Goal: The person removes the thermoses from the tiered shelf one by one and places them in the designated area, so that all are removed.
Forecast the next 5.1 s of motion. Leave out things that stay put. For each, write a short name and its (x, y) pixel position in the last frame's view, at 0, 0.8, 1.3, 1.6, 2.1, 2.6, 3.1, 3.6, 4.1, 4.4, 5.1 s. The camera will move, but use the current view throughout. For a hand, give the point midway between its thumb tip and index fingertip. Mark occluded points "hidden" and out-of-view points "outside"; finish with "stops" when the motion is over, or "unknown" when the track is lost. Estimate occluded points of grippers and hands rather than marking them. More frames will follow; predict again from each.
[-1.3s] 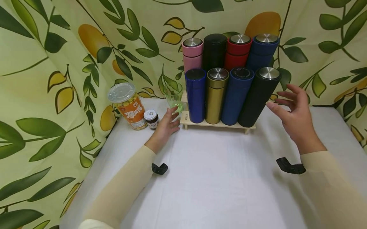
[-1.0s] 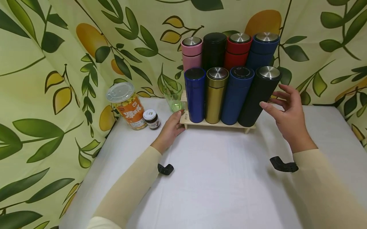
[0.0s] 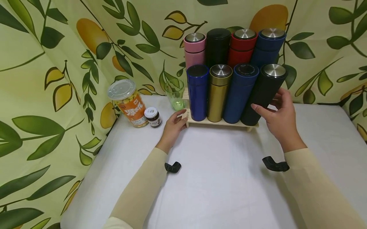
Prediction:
black thermos with silver top: (263, 94) (284, 91) (287, 91) (282, 90) (279, 90) stops
right hand: (265, 95) (288, 92) (292, 91) (290, 89) (287, 89) (289, 89) (297, 89) (302, 88) (279, 92) (262, 94) (246, 93)

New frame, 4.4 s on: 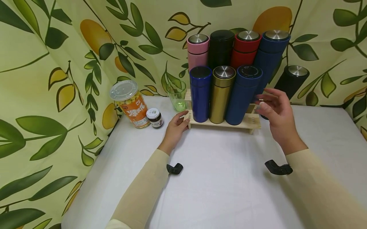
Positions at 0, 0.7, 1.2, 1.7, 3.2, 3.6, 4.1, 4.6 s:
matte navy thermos with dark top: (242, 95) (242, 95) (242, 95) (244, 97) (284, 102) (296, 101) (307, 100) (311, 97)
right hand: (266, 96) (249, 95) (246, 96) (247, 98) (288, 105) (302, 103) (314, 101) (318, 97)

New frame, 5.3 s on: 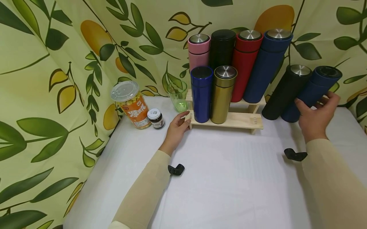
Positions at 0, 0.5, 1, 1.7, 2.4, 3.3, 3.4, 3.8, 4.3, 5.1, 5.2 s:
right hand: (316, 93) (316, 92) (316, 93) (325, 94) (295, 96) (244, 100) (241, 100) (232, 98) (228, 97) stops

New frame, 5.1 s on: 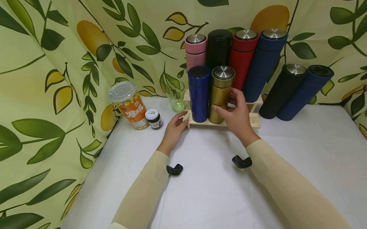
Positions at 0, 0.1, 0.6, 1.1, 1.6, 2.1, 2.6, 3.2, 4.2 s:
gold thermos: (220, 95) (220, 95) (228, 95) (242, 96) (264, 98) (284, 97) (298, 101) (322, 102) (331, 97)
right hand: (223, 97) (223, 97) (231, 97) (245, 98) (267, 101) (287, 101) (301, 104) (328, 105) (339, 100)

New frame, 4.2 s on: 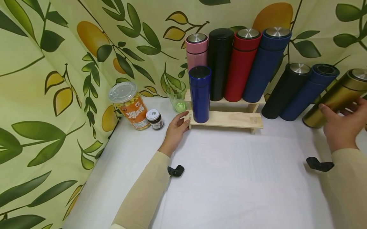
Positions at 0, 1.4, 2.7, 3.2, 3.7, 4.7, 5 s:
right hand: (345, 99) (337, 97) (344, 99) (323, 96) (296, 96) (237, 104) (224, 104)

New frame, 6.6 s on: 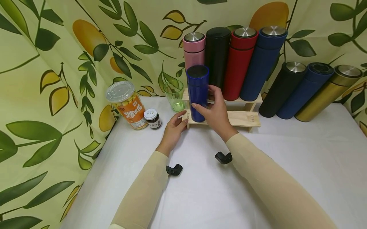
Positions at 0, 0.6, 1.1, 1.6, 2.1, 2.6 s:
glossy royal blue thermos: (198, 94) (202, 96) (214, 97) (230, 100) (251, 101) (271, 100)
right hand: (202, 94) (206, 96) (218, 99) (234, 102) (254, 102) (276, 103)

